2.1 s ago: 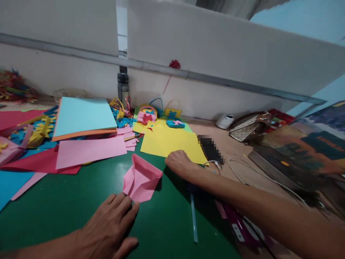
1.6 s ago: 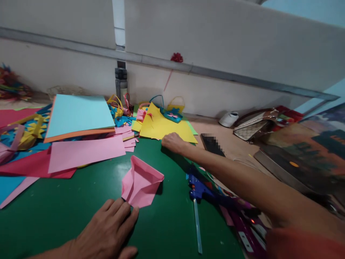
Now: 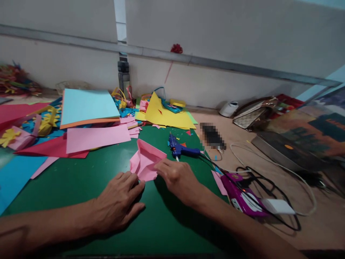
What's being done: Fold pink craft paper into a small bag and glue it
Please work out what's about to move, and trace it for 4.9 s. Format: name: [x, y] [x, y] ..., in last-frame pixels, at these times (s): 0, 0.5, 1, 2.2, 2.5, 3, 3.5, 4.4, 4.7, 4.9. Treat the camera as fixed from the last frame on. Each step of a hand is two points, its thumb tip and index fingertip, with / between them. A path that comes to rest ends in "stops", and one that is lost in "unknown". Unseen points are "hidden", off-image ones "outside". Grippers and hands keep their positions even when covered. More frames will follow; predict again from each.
folded pink paper bag: [147, 160] [149, 160] [164, 164] [161, 171] [160, 173] [161, 168] [162, 168] [160, 166] [160, 170] [158, 171]
left hand: [143, 203]/[145, 188] [145, 183]/[149, 158] [168, 172]/[152, 176] [168, 171]/[159, 176] [168, 170]/[163, 175] [165, 162]/[162, 164] [166, 162]/[164, 162] [165, 159]/[163, 144] [165, 162]/[164, 150] [165, 164]/[164, 152]
right hand: [162, 170]/[154, 170] [165, 163]/[158, 164] [168, 162]/[162, 153] [173, 153]/[172, 160] [173, 152]/[172, 149] [169, 161]/[166, 157] [170, 163]/[168, 157] [169, 160]/[167, 156] [170, 162]/[169, 164] [170, 164]/[169, 167]

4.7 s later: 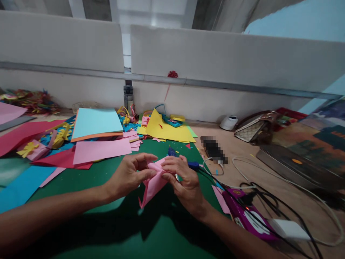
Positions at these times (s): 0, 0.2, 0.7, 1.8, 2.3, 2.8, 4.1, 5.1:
folded pink paper bag: [154, 180] [152, 180] [152, 181] [156, 187] [153, 192] [155, 191] [153, 185] [151, 192]
left hand: [158, 171]/[158, 161] [158, 174]/[158, 162] [149, 182]/[151, 164] [146, 178]/[145, 173] [151, 175]/[147, 179] [155, 181]/[154, 182] [153, 188]/[154, 187] [153, 183]/[146, 193]
right hand: [163, 171]/[162, 174] [163, 173]/[162, 176] [162, 177]/[157, 183] [166, 172]/[165, 176] [163, 178]/[160, 181] [161, 181]/[158, 182] [164, 181]/[160, 186] [161, 187]/[160, 194]

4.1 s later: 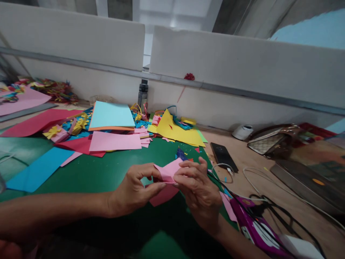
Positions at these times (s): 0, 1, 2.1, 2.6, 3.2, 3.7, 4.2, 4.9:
folded pink paper bag: [167, 180] [165, 187] [168, 185] [168, 198] [166, 199] [170, 173] [167, 173] [164, 175]
left hand: [166, 183]/[167, 182] [167, 178]/[159, 186] [170, 188]/[172, 183] [166, 177]/[174, 177] [169, 177]/[170, 182] [163, 177]/[166, 183] [159, 178]/[163, 181] [160, 177]/[163, 172]

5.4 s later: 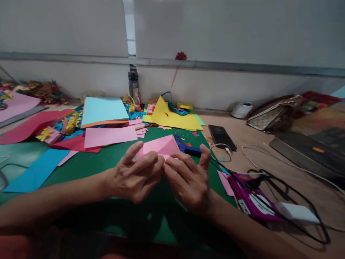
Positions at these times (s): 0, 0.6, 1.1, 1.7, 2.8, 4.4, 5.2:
folded pink paper bag: [158, 151] [151, 165] [154, 170] stops
blue hot glue gun: [184, 147] [184, 147] [184, 147] [184, 147] [180, 147] hidden [184, 199]
left hand: [156, 172]/[160, 169] [148, 196]/[152, 193] [155, 216]/[154, 202] [147, 183]/[162, 183] [156, 187]/[157, 186] [157, 181]/[153, 185] [157, 182]/[154, 184]
right hand: [169, 168]/[163, 168] [170, 188]/[166, 188] [171, 199]/[164, 193] [176, 191]/[169, 186] [194, 155]/[185, 144] unknown

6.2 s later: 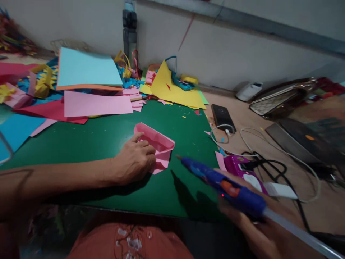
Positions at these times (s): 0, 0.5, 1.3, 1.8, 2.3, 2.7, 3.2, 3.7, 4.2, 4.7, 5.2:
folded pink paper bag: [155, 146] [153, 147] [154, 147] [154, 148] [154, 148] [154, 148] [155, 147] [151, 149] [144, 144] [146, 143] [143, 144]
blue hot glue gun: [226, 187] [194, 134] [201, 138] stops
left hand: [155, 160]/[149, 163] [153, 162]/[151, 164] [145, 171]/[153, 164] [147, 171]/[153, 164] [148, 172]/[151, 165] [147, 171]/[152, 164] [150, 170]/[153, 167] [133, 142]/[147, 148] [144, 153]/[149, 155] [146, 151]/[146, 156] [144, 153]/[140, 159]
right hand: [224, 193]/[215, 168] [208, 135]/[197, 125] [172, 177]/[160, 169] [171, 172]/[162, 165] [165, 177]/[154, 168] [173, 173]/[163, 165] [169, 173]/[162, 168] [168, 155]/[167, 155] [172, 156]/[165, 155] [153, 162]/[154, 164] [150, 163]/[150, 168]

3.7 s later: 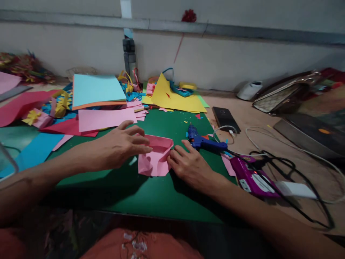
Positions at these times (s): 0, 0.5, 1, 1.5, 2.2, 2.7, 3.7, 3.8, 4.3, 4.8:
folded pink paper bag: [155, 155] [148, 151] [150, 149] [147, 150] [143, 149] [146, 157] [151, 152] [151, 154] [161, 151] [164, 160]
left hand: [138, 149]/[152, 154] [149, 159]/[154, 161] [150, 156]/[151, 162] [149, 158]/[146, 165] [146, 162]/[142, 169] [156, 154]/[164, 143] [155, 141]/[145, 154] [157, 142]/[143, 154] [160, 147]/[156, 159] [155, 144]/[161, 144]
right hand: [172, 160]/[171, 160] [176, 160]/[169, 160] [158, 167]/[159, 169] [155, 168]/[156, 173] [153, 169]/[156, 170] [168, 155]/[165, 136] [168, 152]/[165, 154] [167, 153]/[163, 153] [176, 157]/[163, 146] [176, 160]/[162, 153]

